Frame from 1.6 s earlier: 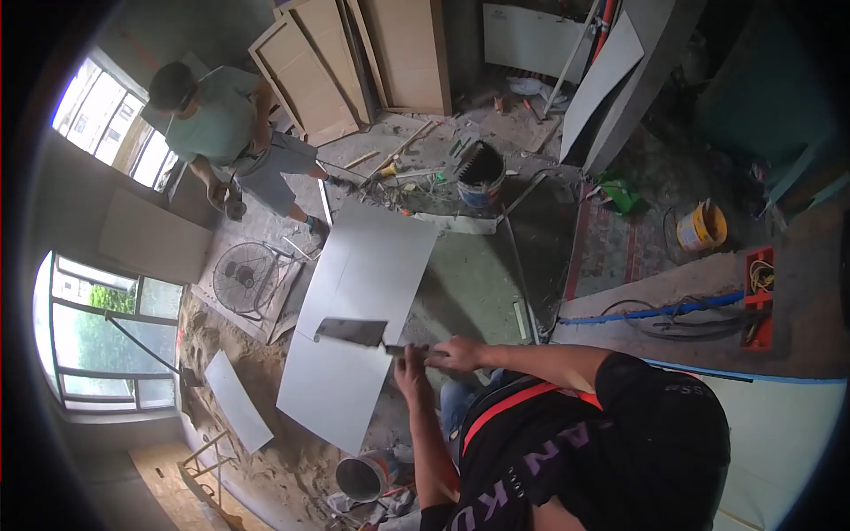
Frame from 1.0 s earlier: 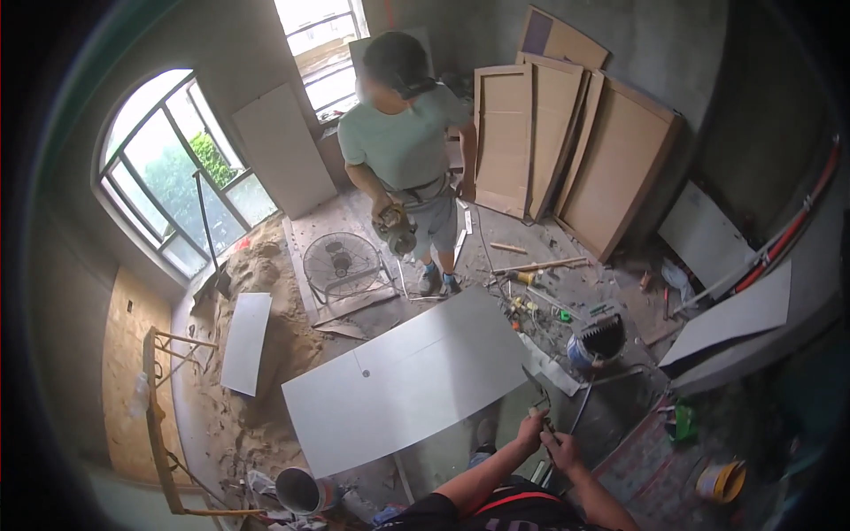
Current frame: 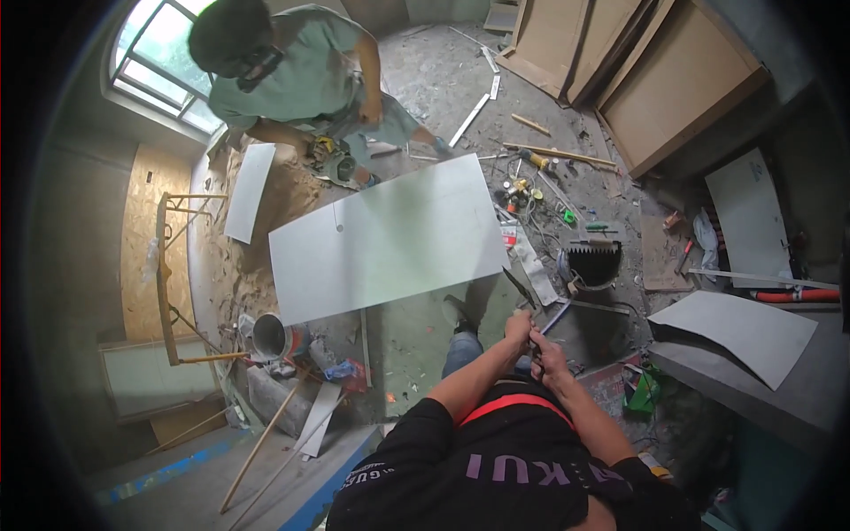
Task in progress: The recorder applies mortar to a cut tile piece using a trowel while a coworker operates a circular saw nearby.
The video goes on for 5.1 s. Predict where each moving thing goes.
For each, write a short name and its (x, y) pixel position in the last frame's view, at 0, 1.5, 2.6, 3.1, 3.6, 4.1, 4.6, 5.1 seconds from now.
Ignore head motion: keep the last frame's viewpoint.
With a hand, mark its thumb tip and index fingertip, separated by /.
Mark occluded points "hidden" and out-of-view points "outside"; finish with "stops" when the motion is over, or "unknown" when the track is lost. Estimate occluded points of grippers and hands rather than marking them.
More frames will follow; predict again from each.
metal trowel with wooden handle: (525, 296) (536, 290) (593, 270) (605, 253) (617, 208) (649, 236) (571, 149) (515, 81)
left hand: (530, 312)/(529, 317) (545, 312)/(541, 317) (610, 285)/(603, 291) (631, 258)/(621, 263) (654, 190)/(646, 200) (665, 209)/(666, 224) (589, 122)/(597, 129) (526, 53)/(534, 60)
right hand: (535, 332)/(537, 349) (594, 356)/(590, 369) (705, 332)/(703, 335) (727, 257)/(724, 260) (703, 165)/(707, 171) (648, 91)/(647, 93) (554, 47)/(557, 51) (488, 40)/(494, 45)

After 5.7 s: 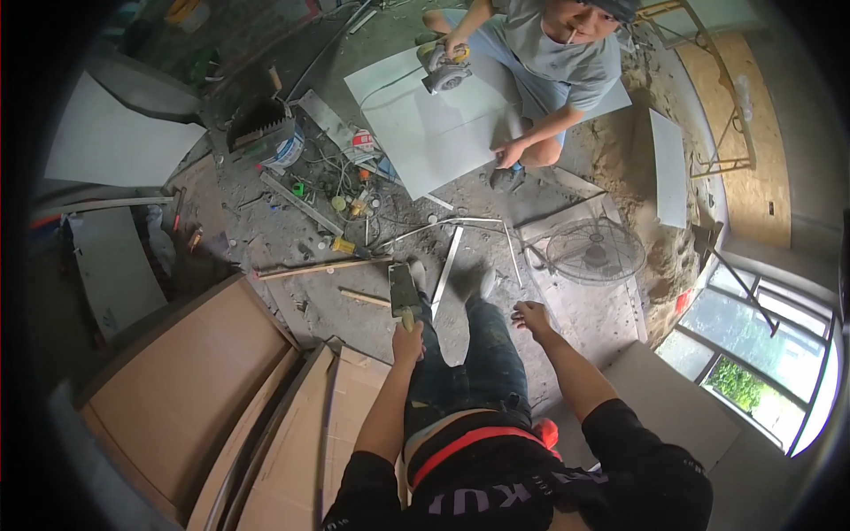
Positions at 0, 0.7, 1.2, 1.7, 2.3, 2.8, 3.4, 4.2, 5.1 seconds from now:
metal trowel with wooden handle: (404, 295) (487, 244) (432, 255) stops
left hand: (420, 320)/(415, 327) (485, 316)/(465, 315) (469, 336)/(452, 347) (462, 329)/(445, 339) (456, 329)/(440, 338) (457, 331)/(440, 341) (459, 328)/(442, 338) stops
right hand: (515, 301)/(511, 307) (486, 259)/(493, 258) (459, 232)/(458, 241) (478, 152)/(471, 158) unknown

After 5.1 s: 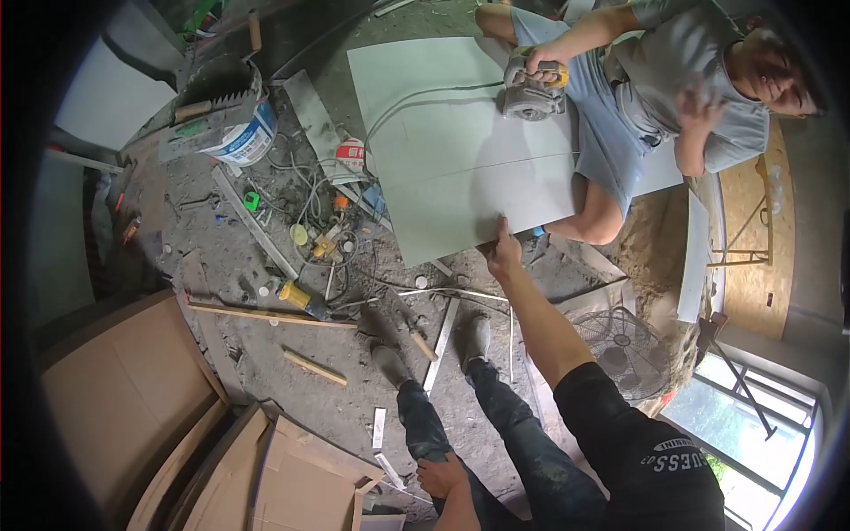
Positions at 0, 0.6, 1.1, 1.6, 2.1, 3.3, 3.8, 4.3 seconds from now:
left hand: (448, 455)/(424, 462) (444, 454)/(419, 461) (421, 393)/(403, 395) (437, 251)/(440, 243) (443, 245)/(438, 230) (420, 249)/(427, 238) stops
right hand: (506, 216)/(492, 216) (503, 217)/(492, 219) (505, 217)/(494, 220) (508, 219)/(495, 222) (517, 230)/(509, 231) (542, 214)/(535, 211) (543, 212)/(536, 209) (549, 210)/(543, 203)

